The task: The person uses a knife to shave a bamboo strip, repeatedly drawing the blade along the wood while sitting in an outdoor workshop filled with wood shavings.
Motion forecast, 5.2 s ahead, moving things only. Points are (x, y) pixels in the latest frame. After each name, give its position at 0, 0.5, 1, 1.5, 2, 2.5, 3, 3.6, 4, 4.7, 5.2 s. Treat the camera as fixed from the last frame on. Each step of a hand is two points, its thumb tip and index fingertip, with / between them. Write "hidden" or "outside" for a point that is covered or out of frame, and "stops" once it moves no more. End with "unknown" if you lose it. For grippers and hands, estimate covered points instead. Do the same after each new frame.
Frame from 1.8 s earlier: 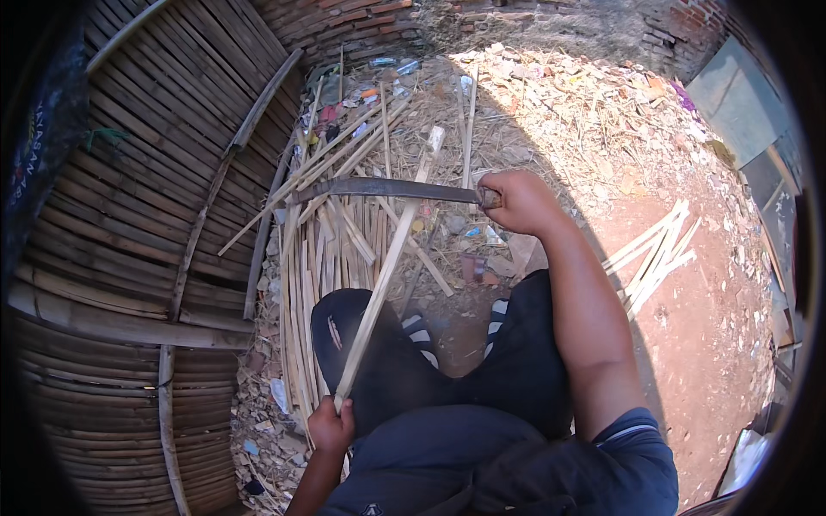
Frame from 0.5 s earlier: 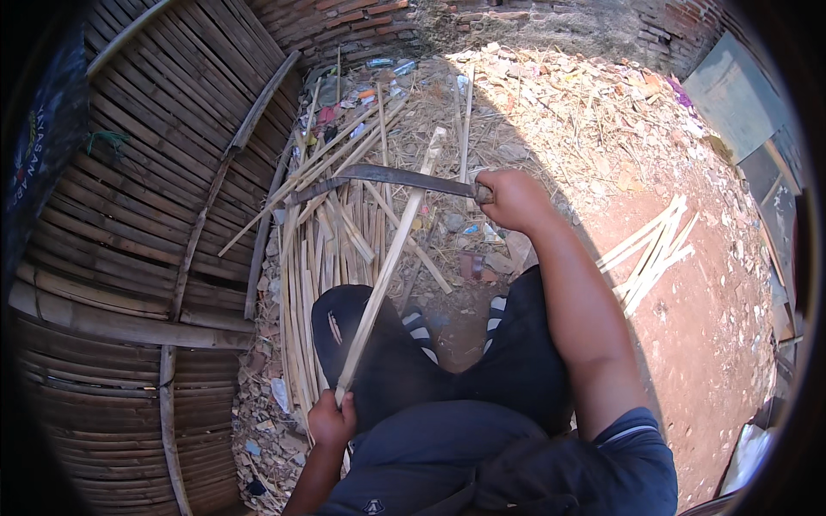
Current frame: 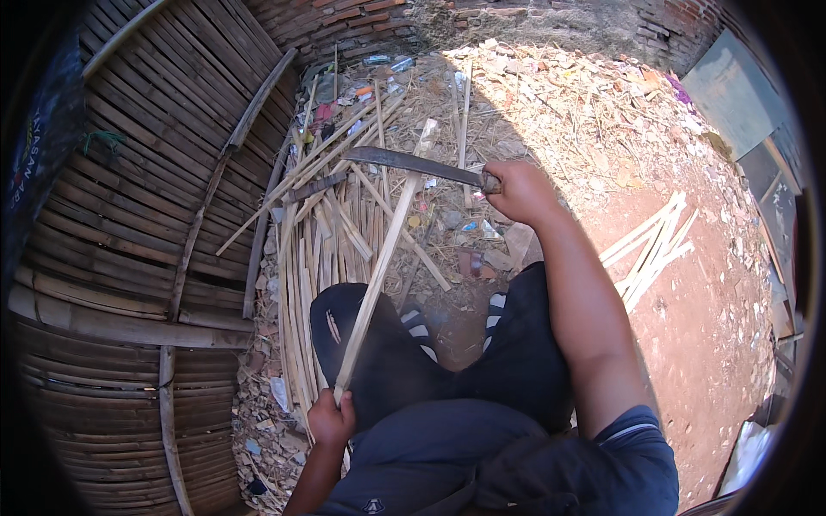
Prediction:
long dark machete knife: (419, 165) (434, 145) (431, 154) (433, 161) (438, 155) (424, 162) (396, 229) (403, 212) (421, 188) (421, 182) (413, 207)
right hand: (494, 194)/(487, 178) (494, 185)/(499, 172) (494, 190)/(493, 172) (501, 191)/(496, 170) (503, 186)/(501, 170) (496, 196)/(487, 176) (476, 224)/(465, 208) (480, 217)/(473, 203) (486, 210)/(485, 190) (487, 211)/(485, 191) (478, 226)/(478, 208)

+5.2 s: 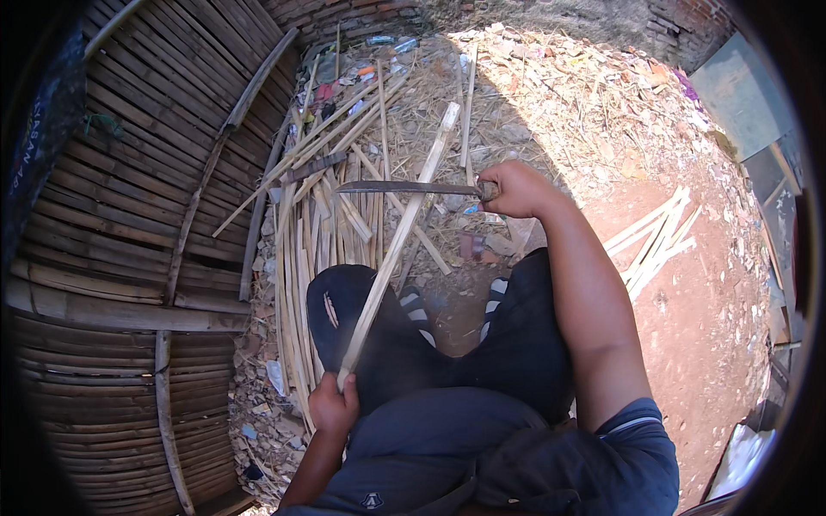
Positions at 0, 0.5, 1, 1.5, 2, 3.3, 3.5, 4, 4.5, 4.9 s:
long dark machete knife: (416, 187) (396, 218) (397, 205) (400, 202) stops
right hand: (482, 209)/(482, 190) (468, 224)/(470, 207) (470, 219)/(470, 201) (471, 217)/(474, 200) (472, 217)/(472, 198) (470, 220)/(470, 201) stops

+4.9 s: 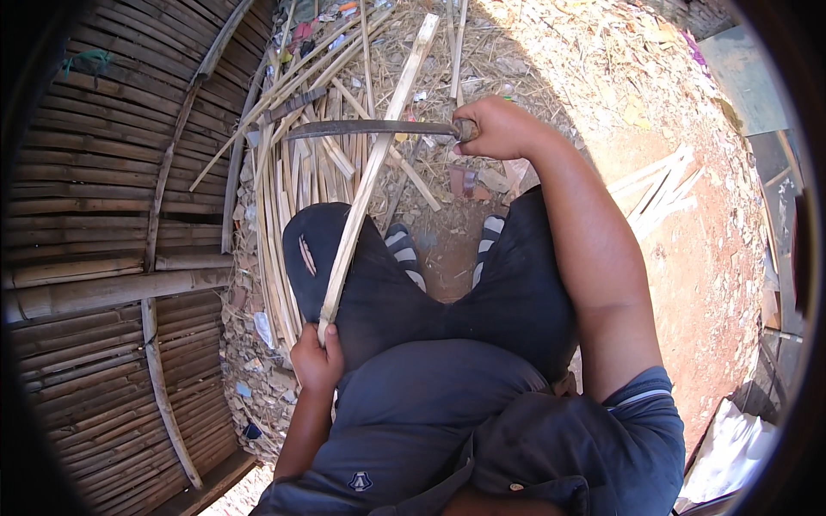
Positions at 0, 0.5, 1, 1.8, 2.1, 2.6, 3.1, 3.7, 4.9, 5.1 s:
long dark machete knife: (382, 126) (381, 126) (382, 125) (392, 104) (400, 103) (387, 126) (376, 156) (380, 147) (387, 120) (391, 121)
left hand: (332, 325)/(324, 336) (333, 325)/(324, 335) (336, 325)/(325, 335) (344, 325)/(328, 333) (346, 319)/(329, 331) stops
right hand: (459, 152)/(462, 132) (459, 154)/(463, 136) (456, 152)/(465, 137) (472, 133)/(473, 114) (478, 129)/(478, 112) (468, 139)/(468, 121) (460, 154)/(458, 135) (460, 154)/(457, 133) (464, 143)/(468, 124) (466, 144)/(471, 125)

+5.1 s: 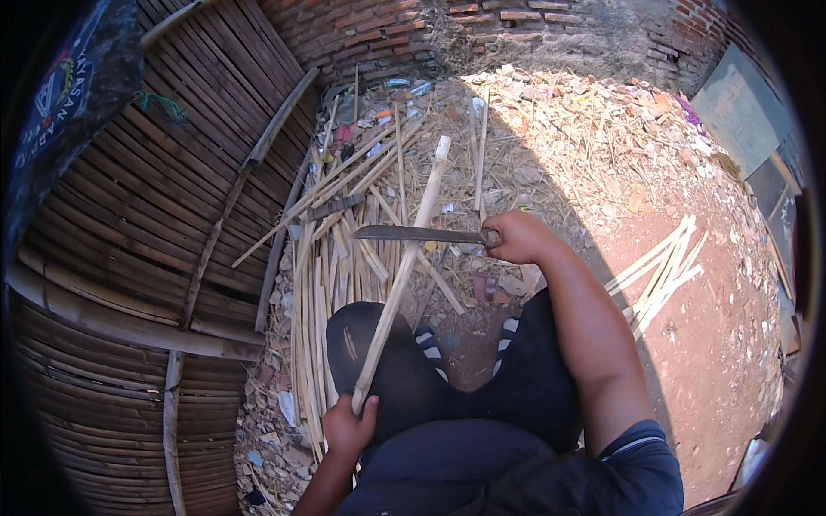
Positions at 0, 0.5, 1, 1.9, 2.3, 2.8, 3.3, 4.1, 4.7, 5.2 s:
long dark machete knife: (425, 235) (423, 234) (423, 233) (421, 232) (422, 231) (424, 229) (419, 248) (437, 203) (436, 207) (429, 226)
right hand: (486, 255)/(491, 238) (484, 259)/(487, 240) (482, 260)/(488, 241) (481, 260)/(487, 243) (481, 261)/(485, 241) (484, 255)/(488, 237) (488, 255)/(491, 238) (497, 237)/(498, 217) (495, 239)/(496, 218) (490, 247)/(488, 228)

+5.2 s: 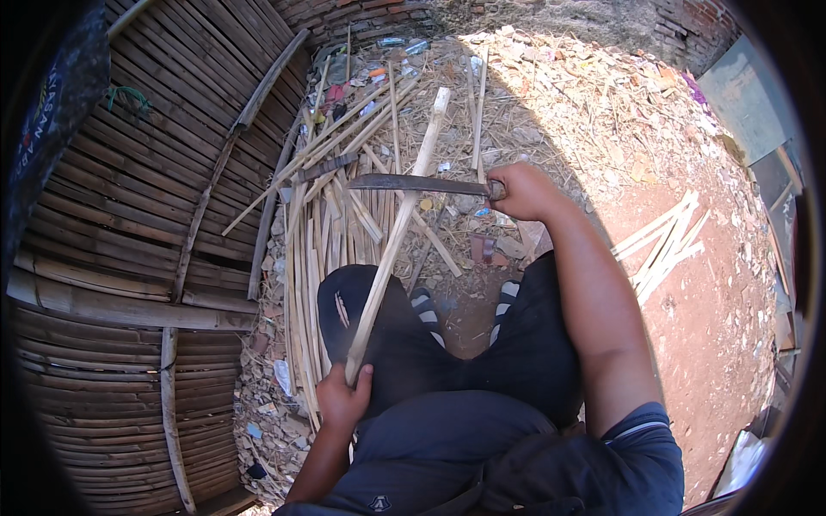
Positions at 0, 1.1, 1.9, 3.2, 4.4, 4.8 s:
right hand: (489, 207)/(487, 186) (482, 214)/(485, 198) (481, 218)/(484, 199) (478, 220)/(482, 198) (485, 209)/(487, 190) (488, 204)/(490, 186)

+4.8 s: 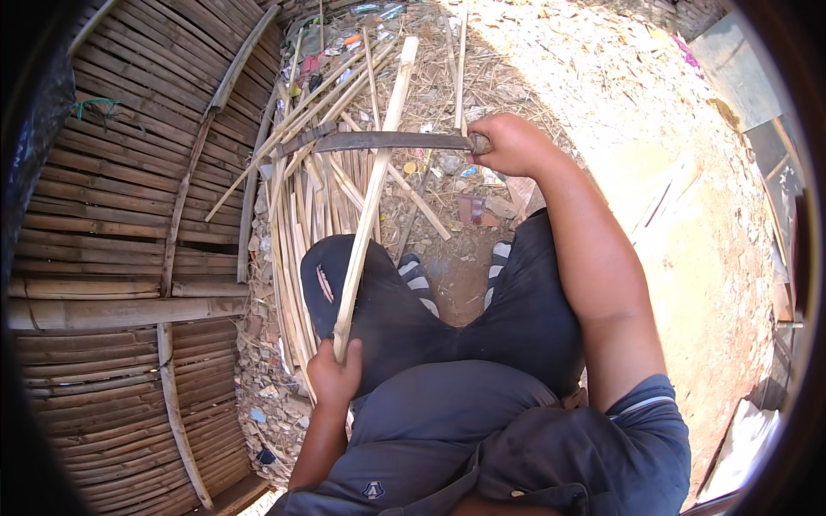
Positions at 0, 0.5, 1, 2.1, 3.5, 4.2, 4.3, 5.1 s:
long dark machete knife: (400, 139) (409, 126) (396, 164) (394, 155) stops
right hand: (472, 162)/(474, 143) (480, 156)/(484, 140) (469, 174)/(468, 155) (464, 176)/(467, 154) (457, 174)/(462, 152) (466, 175)/(464, 151) stops

